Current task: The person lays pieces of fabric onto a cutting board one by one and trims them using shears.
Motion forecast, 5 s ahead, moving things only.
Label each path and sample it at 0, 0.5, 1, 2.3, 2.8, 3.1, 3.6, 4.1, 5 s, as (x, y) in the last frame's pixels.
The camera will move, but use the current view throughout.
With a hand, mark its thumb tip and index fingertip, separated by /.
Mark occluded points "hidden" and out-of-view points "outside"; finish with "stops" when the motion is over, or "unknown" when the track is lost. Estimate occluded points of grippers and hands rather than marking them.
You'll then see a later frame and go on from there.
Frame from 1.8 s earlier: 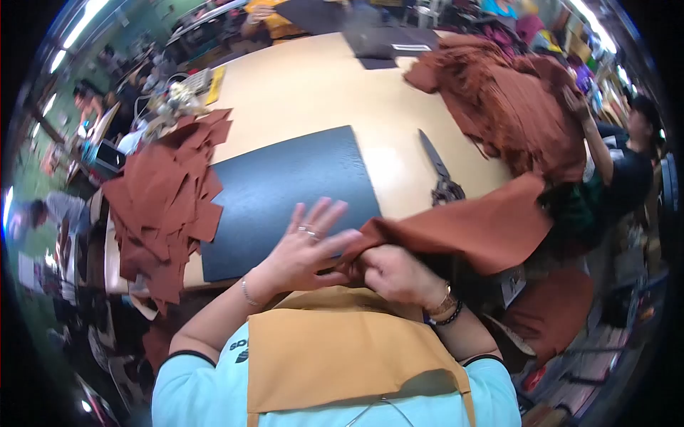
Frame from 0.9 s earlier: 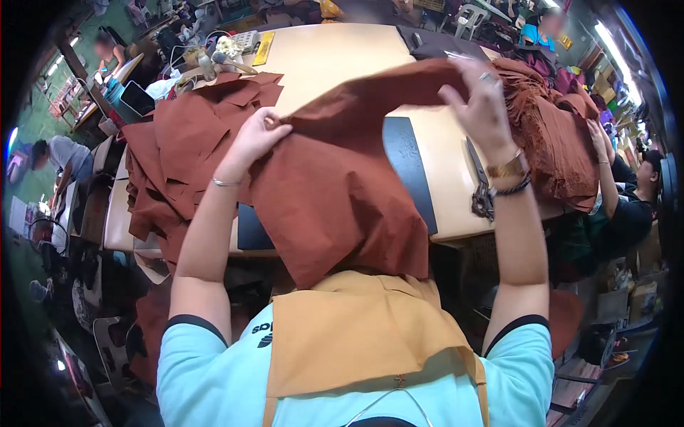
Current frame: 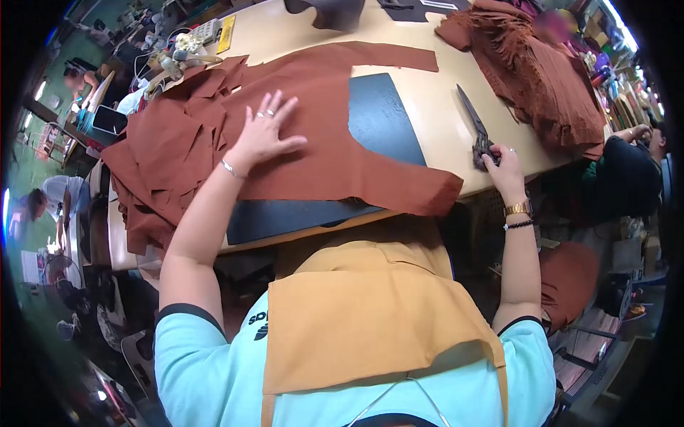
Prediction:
rust-brown fabric piece: (294, 133) (282, 116) (268, 118) (271, 124) (270, 125) (270, 125) (278, 119) (285, 114) (285, 91)
large metal shears: (479, 131) (483, 134) (432, 213) (420, 207) (421, 206) (420, 205) (420, 201) (457, 192) (427, 206)
left hand: (302, 145)/(293, 101) (351, 161)/(362, 121) (355, 143)/(366, 129) (367, 186)/(370, 147) unknown
right hand: (485, 157)/(492, 150) (490, 144)/(483, 148) (456, 235)/(442, 242) (421, 223)/(420, 232) (421, 219)/(417, 227) (419, 219)/(416, 227) (419, 213)/(417, 221) (469, 210)/(449, 220) (439, 231)/(436, 239)

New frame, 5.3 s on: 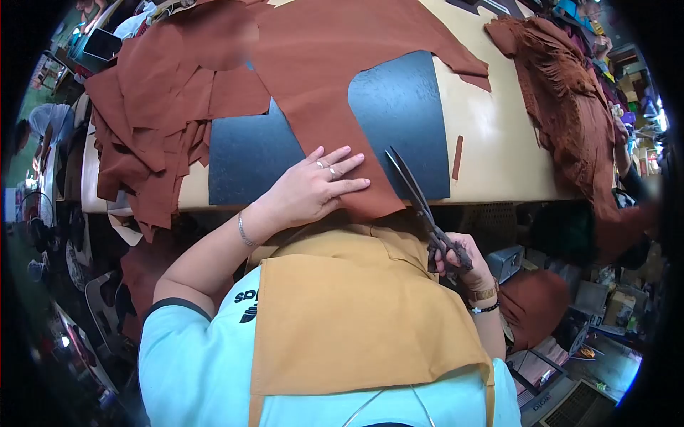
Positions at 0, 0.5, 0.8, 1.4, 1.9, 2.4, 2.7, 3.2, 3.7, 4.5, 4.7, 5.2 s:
rust-brown fabric piece: (326, 48) (331, 53) (330, 52) (325, 51) (326, 52) (330, 57) (329, 61) (328, 61) (331, 63) (335, 70) (337, 72) (347, 70)
large metal shears: (425, 216) (414, 212) (414, 213) (409, 203) (408, 198) (405, 195) (403, 194) (401, 191) (402, 193) (401, 194) (401, 194) (408, 198)
left hand: (335, 198)/(367, 181) (336, 205)/(373, 193) (354, 184)/(362, 159) (344, 168)/(331, 106) (345, 172)/(327, 106) (348, 180)/(329, 114) (351, 186)/(330, 119) (356, 191)/(335, 124) (343, 153)/(349, 89) unknown
right hand: (449, 254)/(440, 256) (432, 242)/(427, 245) (429, 246)/(428, 250) (425, 237)/(427, 240) (423, 233)/(425, 236) (420, 232)/(424, 235) (419, 229)/(422, 234) (415, 225)/(419, 231) (417, 224)/(417, 233) (416, 225)/(416, 233) (416, 229)/(417, 237) (421, 231)/(420, 238)

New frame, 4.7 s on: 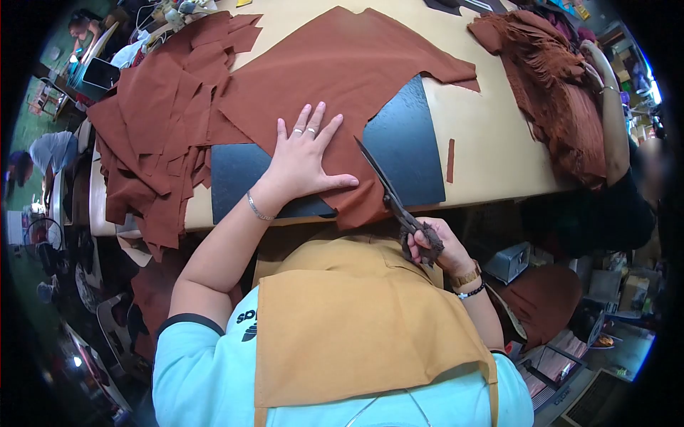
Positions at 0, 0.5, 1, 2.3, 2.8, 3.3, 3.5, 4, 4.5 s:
rust-brown fabric piece: (323, 90) (333, 87) hidden (326, 108) (319, 110) (315, 116) (313, 118) (308, 126) hidden
large metal shears: (394, 202) (401, 205) (403, 201) (408, 200) (407, 194) (408, 194) (408, 192) stops
left hand: (352, 183)/(337, 116) (346, 149)/(342, 97) unknown
right hand: (411, 235)/(413, 242) (417, 236)/(417, 243) (417, 232)/(417, 240) (419, 225)/(416, 234) (419, 220)/(415, 233) (417, 220)/(412, 229) (415, 225)/(410, 231) (416, 219)/(413, 227) (414, 210)/(411, 219)

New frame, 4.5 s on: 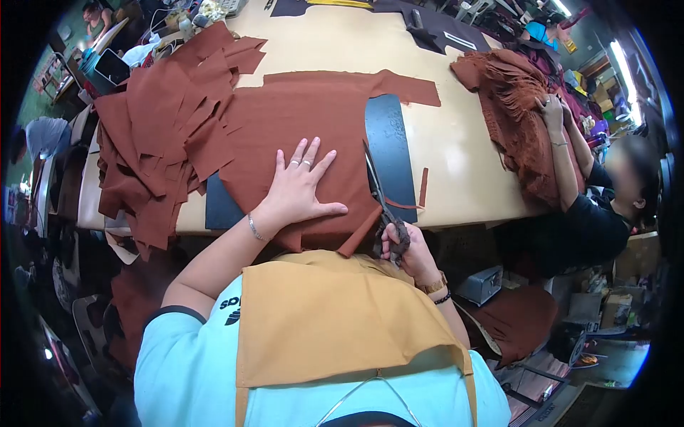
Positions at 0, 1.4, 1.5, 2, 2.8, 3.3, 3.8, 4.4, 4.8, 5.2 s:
rust-brown fabric piece: hidden (303, 158) (300, 158) (300, 164) (299, 173) (298, 172) (305, 160) (306, 177) (307, 188) (307, 187)

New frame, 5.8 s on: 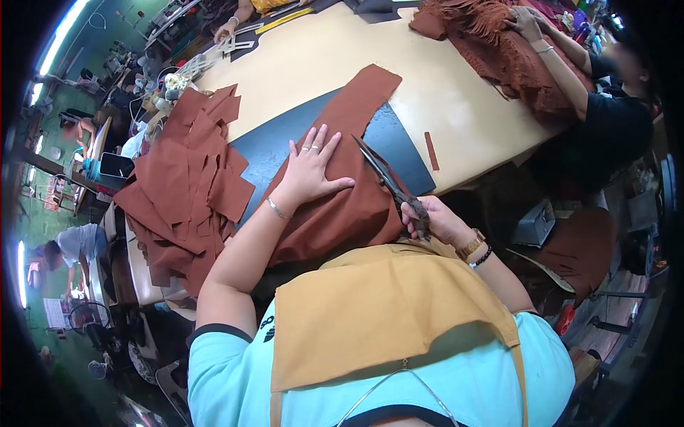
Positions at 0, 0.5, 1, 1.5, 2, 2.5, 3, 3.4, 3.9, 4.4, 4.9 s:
rust-brown fabric piece: (330, 206) (339, 213) (332, 207) (339, 215) (343, 215) (343, 216) (343, 217) (348, 219) (354, 220) (361, 223) (361, 223)

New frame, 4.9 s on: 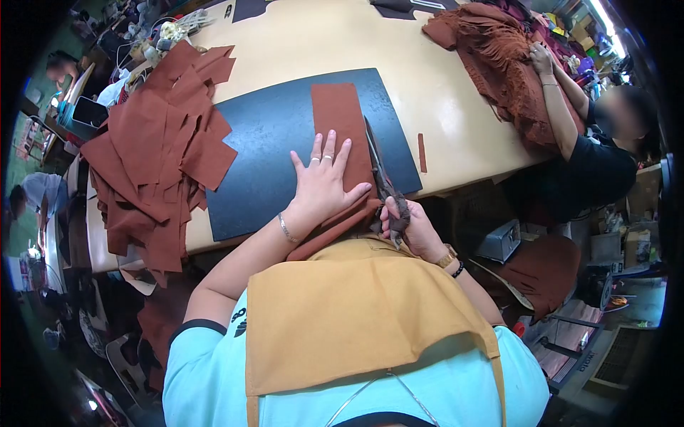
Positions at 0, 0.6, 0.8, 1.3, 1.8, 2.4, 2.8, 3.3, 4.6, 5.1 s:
rust-brown fabric piece: (343, 212) (344, 213) (344, 213) (342, 200) (310, 202) (308, 206) (309, 209) (307, 209) (302, 208) (278, 169)
large metal shears: (384, 184) (382, 183) (387, 180) (393, 177) (411, 189) (426, 191) (419, 186) (412, 178) (432, 139) (455, 123)
right hand: (390, 196)/(385, 214) (382, 199)/(381, 212) (390, 194)/(383, 207) (409, 193)/(398, 213) (430, 205)/(431, 224) (441, 212)/(448, 221) (433, 204)/(437, 213) (424, 194)/(432, 205) (439, 154)/(438, 160) (454, 133)/(447, 138)

